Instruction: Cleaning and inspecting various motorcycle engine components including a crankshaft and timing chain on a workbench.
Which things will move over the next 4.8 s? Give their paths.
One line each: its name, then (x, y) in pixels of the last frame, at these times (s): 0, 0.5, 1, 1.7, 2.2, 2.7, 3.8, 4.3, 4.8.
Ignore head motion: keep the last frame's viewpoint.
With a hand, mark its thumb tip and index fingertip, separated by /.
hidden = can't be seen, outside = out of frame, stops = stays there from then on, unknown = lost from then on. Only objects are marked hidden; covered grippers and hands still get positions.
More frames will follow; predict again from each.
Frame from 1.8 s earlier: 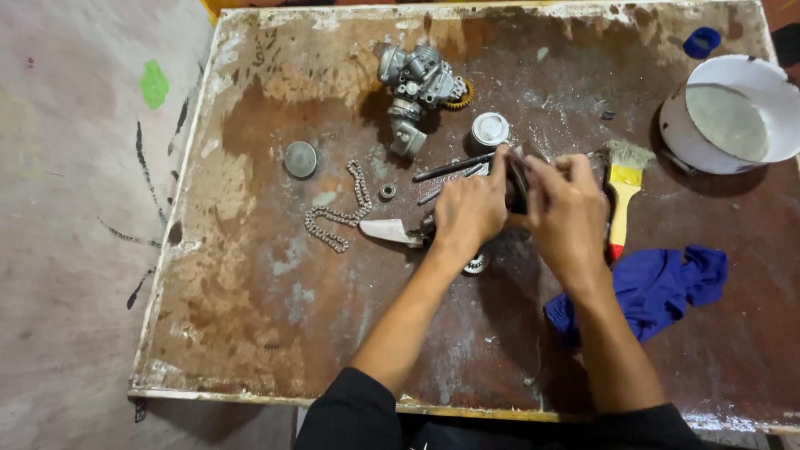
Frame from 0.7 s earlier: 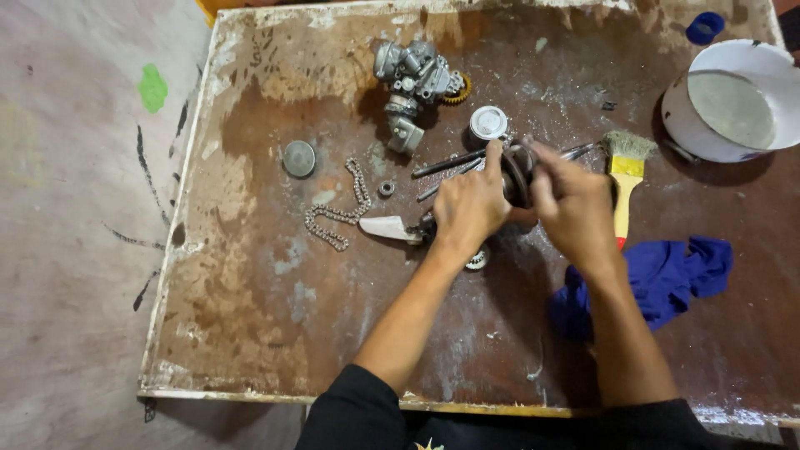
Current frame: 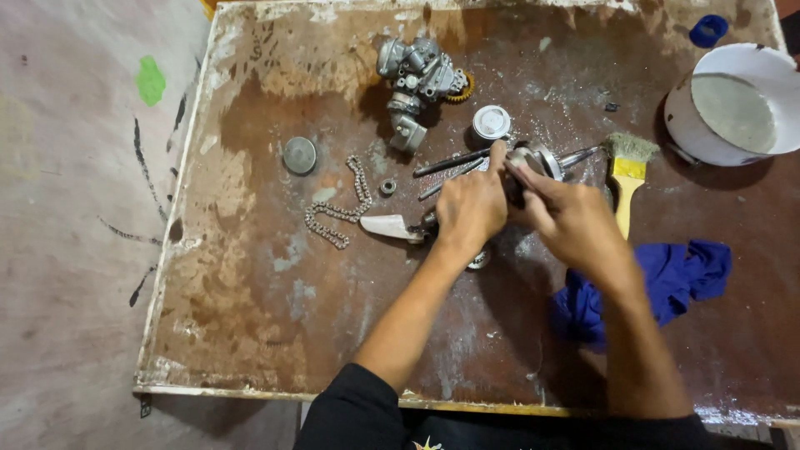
folded brown sandpaper: (518, 166) (551, 152) (542, 147) (531, 142) (547, 170) (559, 152) (543, 176) (528, 139) (517, 147)
left hand: (508, 199)/(488, 141) (535, 220)/(489, 150) (528, 210)/(495, 144) (516, 204)/(496, 141) (545, 222)/(498, 145) (546, 218)/(496, 144) (541, 215)/(493, 141) (486, 180)/(492, 137) (494, 182)/(489, 137)
right hand: (530, 195)/(521, 166) (559, 164)/(579, 138) (539, 161)/(551, 166) (534, 147)/(545, 151) (541, 174)/(551, 183) (553, 150)/(572, 176) (542, 180)/(567, 174) (516, 165)/(526, 147) (524, 179)/(513, 154)

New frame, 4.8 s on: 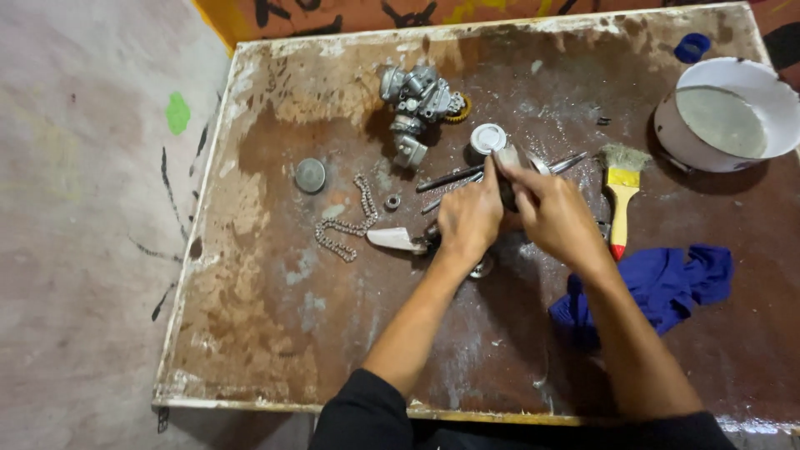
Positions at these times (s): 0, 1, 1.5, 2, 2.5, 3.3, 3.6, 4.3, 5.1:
folded brown sandpaper: (508, 161) (512, 167) (502, 163) (508, 181) (509, 173) (530, 205) (535, 210) (535, 206) (544, 212)
left hand: (491, 196)/(485, 154) (482, 197)/(487, 156) (494, 193)/(487, 166) (488, 197)/(488, 158) (486, 200)/(487, 159) (519, 230)/(494, 165) (528, 239)/(495, 169) stops
right hand: (515, 191)/(505, 168) (520, 182)/(523, 181) (519, 172)/(518, 177) (518, 187)/(527, 190) (518, 179)/(523, 189) (536, 217)/(535, 213) (542, 235)/(537, 212) (552, 237)/(539, 209) (572, 225)/(549, 205)

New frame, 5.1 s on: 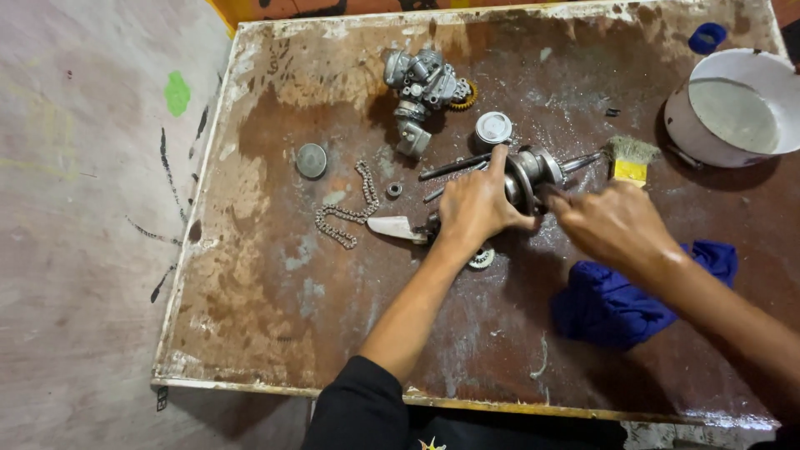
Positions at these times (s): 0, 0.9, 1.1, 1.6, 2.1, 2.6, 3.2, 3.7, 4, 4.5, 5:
folded brown sandpaper: (550, 195) (554, 181) (562, 169) (582, 174) (563, 152) (548, 129) (514, 161) (518, 153) (518, 150) (521, 150) (528, 158)
left hand: (535, 227)/(498, 153) (538, 231)/(496, 149) (538, 230)/(493, 150) (529, 223)/(491, 148) (530, 228)/(494, 147) (533, 227)/(492, 157) (523, 208)/(479, 195) (528, 200)/(500, 159) (529, 207)/(494, 176) (534, 200)/(494, 184) (538, 201)/(503, 178)
right hand: (577, 209)/(554, 188) (564, 199)/(572, 171) (578, 191)/(587, 174) (546, 196)/(575, 177) (539, 159)/(576, 157) (540, 134)/(551, 135) (540, 169)/(525, 148) (530, 176)/(522, 148) (533, 175)/(524, 153) (537, 164)/(534, 156) (545, 170)/(546, 168)

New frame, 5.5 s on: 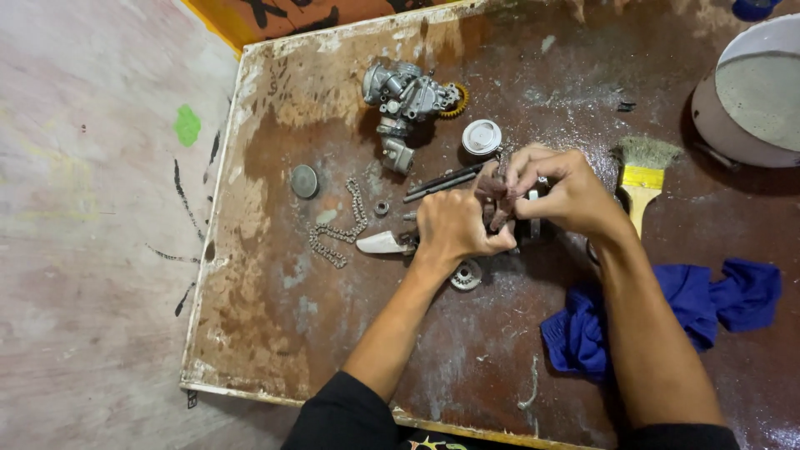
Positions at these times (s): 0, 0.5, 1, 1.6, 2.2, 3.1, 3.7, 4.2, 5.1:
metal crankshaft assembly: (514, 212) (515, 216) (516, 210) (511, 204) (495, 197) stops
folded brown sandpaper: (492, 180) (495, 186) (541, 138) (510, 144) (489, 140) (494, 165) (508, 198) (488, 200) (489, 219)
left hand: (511, 226)/(481, 199) (513, 232)/(476, 203) (513, 228)/(491, 159) (504, 209)/(485, 172) (494, 214)/(468, 166) (515, 247)/(467, 153) (512, 250)/(464, 173) (478, 216)/(471, 173) (498, 233)/(469, 175)
right hand: (515, 193)/(515, 187) (515, 193)/(518, 186) (542, 140)/(543, 143) (524, 137)/(514, 142) (504, 137)/(491, 135) (503, 206)/(502, 170) (516, 194)/(514, 179) (480, 237)/(493, 218) (500, 246)/(496, 222)

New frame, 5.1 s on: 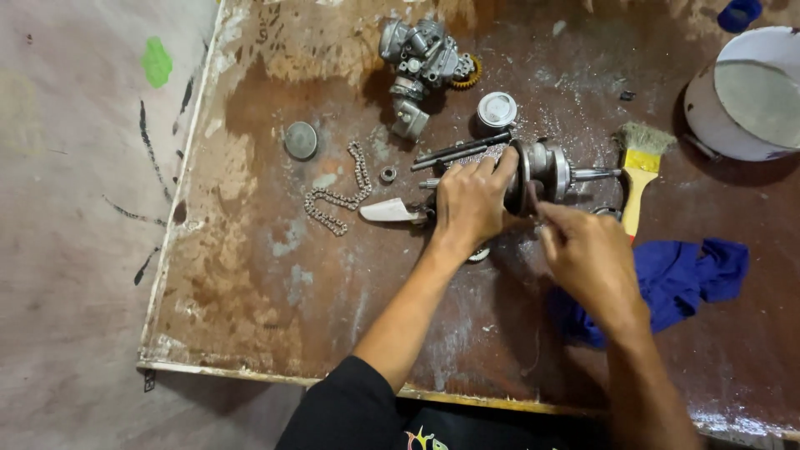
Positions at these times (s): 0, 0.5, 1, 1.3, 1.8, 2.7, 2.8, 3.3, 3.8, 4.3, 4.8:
metal crankshaft assembly: (535, 175) (537, 176) (539, 178) (537, 180) (535, 183) (535, 182) (536, 182) (539, 187) (529, 186) (528, 191) (540, 201)
folded brown sandpaper: (532, 195) (538, 197) (534, 192) (531, 200) (548, 159) (547, 192) (562, 161) (567, 132) (530, 136) (531, 152) (542, 149)
left hand: (530, 211)/(508, 149) (506, 198)/(511, 152) (534, 228)/(513, 148) (529, 215)/(508, 151) (540, 227)/(509, 152) (509, 212)/(510, 156) (518, 220)/(512, 155) (549, 235)/(515, 159) (544, 218)/(518, 151) (555, 222)/(517, 165) (549, 215)/(512, 172)
right hand: (544, 223)/(540, 199) (541, 228)/(541, 209) (561, 209)/(559, 184) (539, 233)/(535, 203) (560, 187)/(560, 159) (557, 228)/(551, 192) (552, 222)/(552, 179) (583, 180)/(569, 137) (538, 162)/(540, 142) (527, 162)/(541, 156) (567, 150)/(563, 153)

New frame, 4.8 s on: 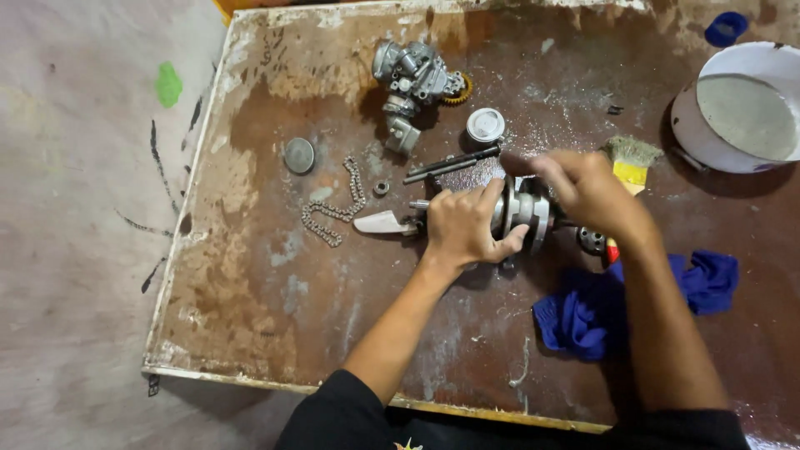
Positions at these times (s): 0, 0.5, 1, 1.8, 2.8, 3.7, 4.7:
metal crankshaft assembly: (520, 214) (517, 226) (519, 228) (516, 226) (510, 240) (515, 236) (507, 231)
folded brown sandpaper: (520, 164) (536, 178) (537, 179) (535, 194) (523, 222) (520, 215) (510, 195)
left hand: (529, 227)/(494, 186) (506, 218)/(480, 215) (511, 222)/(476, 215) (510, 224)/(475, 218) (504, 217)/(480, 218) (497, 203)/(485, 206) (498, 197)/(484, 201)
right hand: (543, 165)/(541, 167) (559, 185)/(552, 176) (551, 183)/(549, 163) (546, 205)/(549, 192) (550, 250)/(524, 230) (528, 246)/(531, 221) (517, 237)/(518, 196)

